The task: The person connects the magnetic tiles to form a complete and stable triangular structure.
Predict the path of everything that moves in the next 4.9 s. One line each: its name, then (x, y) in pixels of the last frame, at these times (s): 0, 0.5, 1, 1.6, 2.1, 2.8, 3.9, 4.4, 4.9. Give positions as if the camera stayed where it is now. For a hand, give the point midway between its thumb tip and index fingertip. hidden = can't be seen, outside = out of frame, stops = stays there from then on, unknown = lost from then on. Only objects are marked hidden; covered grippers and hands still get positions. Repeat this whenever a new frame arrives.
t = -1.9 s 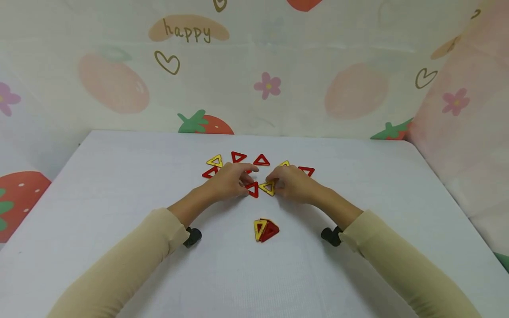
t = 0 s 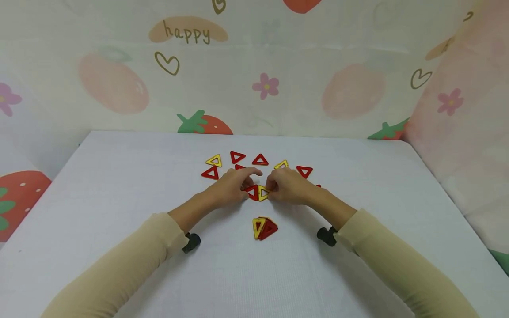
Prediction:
right hand: (263, 192) (263, 192) (263, 192) (265, 191) (266, 192) (286, 176) (284, 181) (279, 182) (276, 182)

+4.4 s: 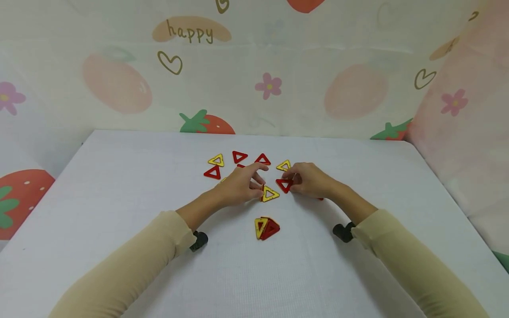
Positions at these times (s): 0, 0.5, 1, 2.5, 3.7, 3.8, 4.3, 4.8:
red triangular tile with yellow back: (285, 185) (281, 185) (279, 185) (275, 185) (272, 186) stops
right hand: (281, 182) (278, 182) (276, 182) (270, 184) (271, 188) stops

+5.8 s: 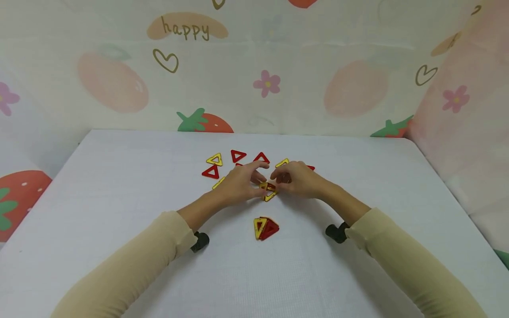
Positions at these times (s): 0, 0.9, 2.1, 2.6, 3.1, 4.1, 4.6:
red triangular tile with yellow back: hidden hidden (315, 190) (311, 190) (305, 189) (295, 188) (287, 189)
right hand: (269, 184) (267, 183) (311, 186) (307, 187) (300, 185) (289, 186) (282, 187)

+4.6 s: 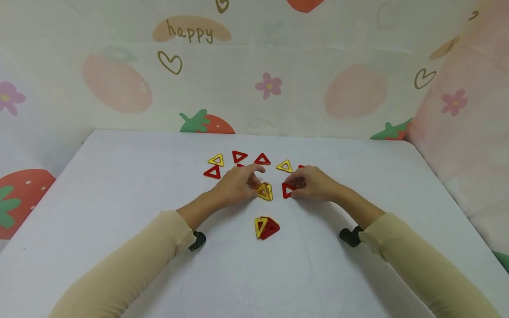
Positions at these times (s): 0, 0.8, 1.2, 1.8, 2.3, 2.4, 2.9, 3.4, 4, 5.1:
red triangular tile with yellow back: (288, 190) (279, 190) (277, 191) (277, 190) (277, 190) (277, 191) (277, 190) (277, 190) (275, 190) (272, 190)
right hand: (283, 187) (274, 188) (273, 189) (274, 189) (274, 188) (273, 188) (274, 189) (274, 188) (269, 187) (268, 187)

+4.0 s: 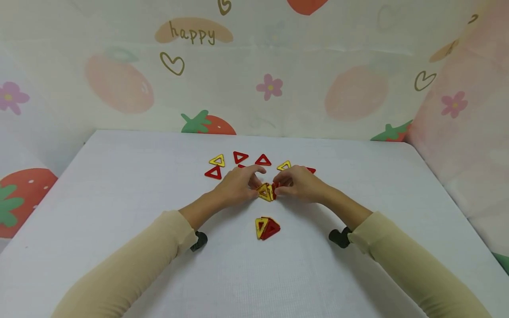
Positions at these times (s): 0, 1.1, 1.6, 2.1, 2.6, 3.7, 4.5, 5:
red triangular tile with yellow back: (265, 192) (264, 192) (264, 191) (264, 191) (264, 193) (263, 204) (261, 207) (260, 208)
yellow triangular tile: (269, 195) (268, 195) (267, 195) (267, 195) (267, 196) (266, 208) stops
red triangular tile with yellow back: (269, 187) (268, 186) (267, 186) (267, 186) (267, 188) (266, 198) stops
red triangular tile with yellow back: (275, 191) (273, 191) (271, 190) (271, 191) (271, 192) (270, 204) stops
left hand: (260, 182) (260, 182) (260, 182) (260, 182) (260, 183) (259, 192) (256, 194) (239, 166)
right hand: (269, 187) (268, 188) (269, 188) (269, 188) (268, 189) (267, 198) (266, 200) (275, 173)

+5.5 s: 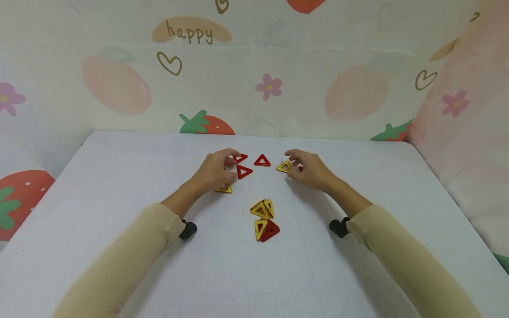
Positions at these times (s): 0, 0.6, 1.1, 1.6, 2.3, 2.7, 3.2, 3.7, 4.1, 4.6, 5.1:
red triangular tile: (243, 171) (243, 172) (244, 173) (245, 175) (249, 178) (251, 179) (254, 180) (256, 181) (261, 182) stops
yellow triangular tile: (285, 167) (284, 167) (284, 172) (280, 176) (276, 179) (273, 181) stops
left hand: (237, 164) (240, 166) (241, 166) (243, 166) (246, 168) (248, 169) (250, 169) (252, 170) (255, 170) stops
right hand: (281, 164) (281, 163) (279, 168) (278, 174) (274, 179) (272, 180) stops

